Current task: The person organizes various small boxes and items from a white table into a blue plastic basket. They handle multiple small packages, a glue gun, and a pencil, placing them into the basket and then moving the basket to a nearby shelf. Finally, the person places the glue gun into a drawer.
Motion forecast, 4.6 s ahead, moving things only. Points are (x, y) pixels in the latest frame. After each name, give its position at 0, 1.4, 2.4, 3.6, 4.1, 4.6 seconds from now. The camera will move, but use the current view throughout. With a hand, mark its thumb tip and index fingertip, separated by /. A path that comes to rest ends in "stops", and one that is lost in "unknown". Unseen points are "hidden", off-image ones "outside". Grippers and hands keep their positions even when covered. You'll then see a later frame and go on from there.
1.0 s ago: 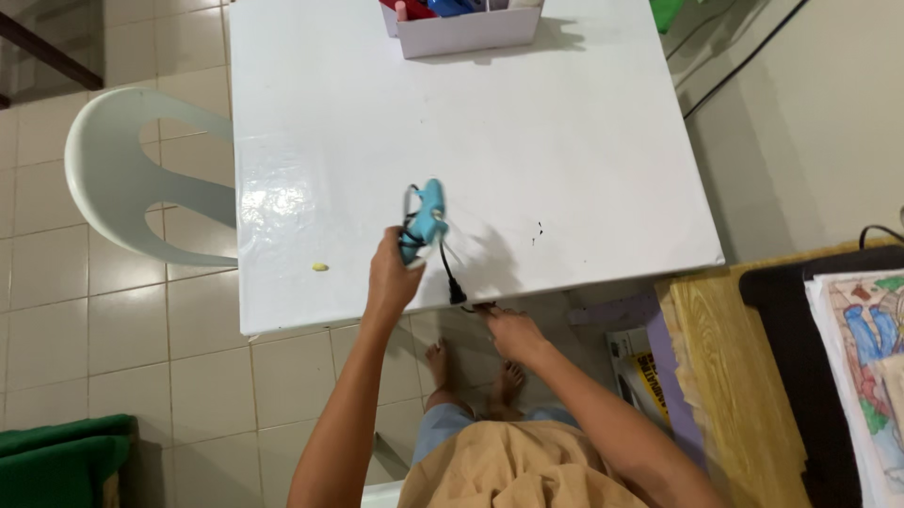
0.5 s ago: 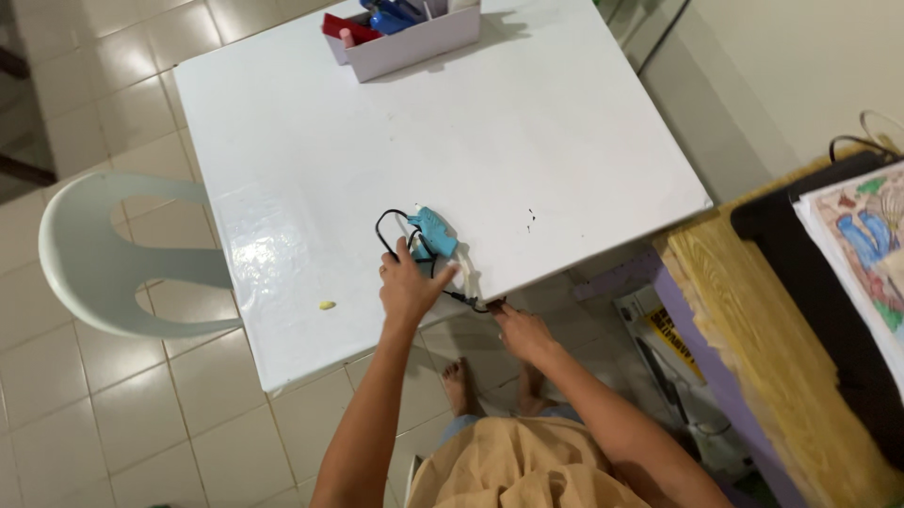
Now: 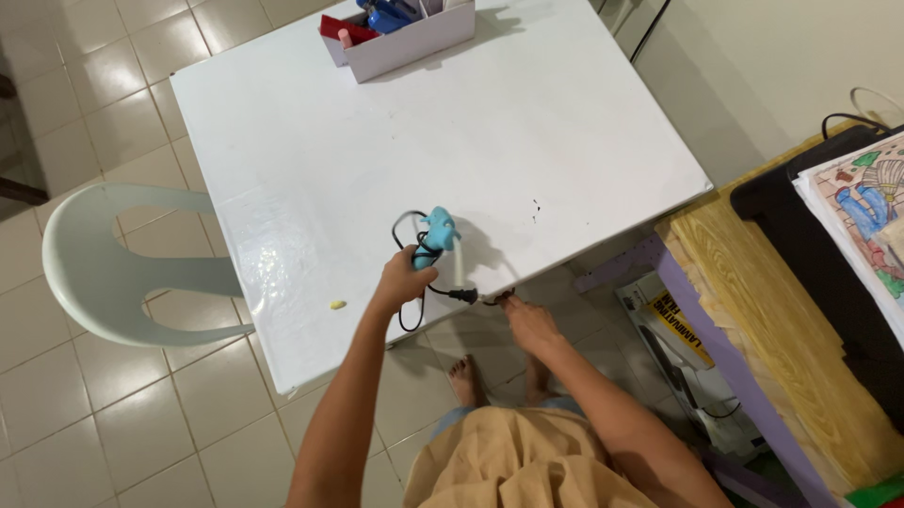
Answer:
blue glue gun with black cord: (435, 237) (522, 324) (508, 323) (514, 326) hidden hidden
wooden table drawer: (490, 299) (535, 333) (535, 333) (536, 332) (524, 315) hidden
left hand: (430, 275)/(421, 260) (509, 356)/(507, 334) (464, 355)/(467, 342) (505, 384)/(490, 305) (484, 337)/(492, 305) (449, 319)/(452, 300)
right hand: (517, 324)/(503, 302) (531, 350)/(527, 307) (523, 323)/(508, 304) (547, 365)/(521, 288) (536, 317)/(526, 289) (528, 304)/(524, 286)

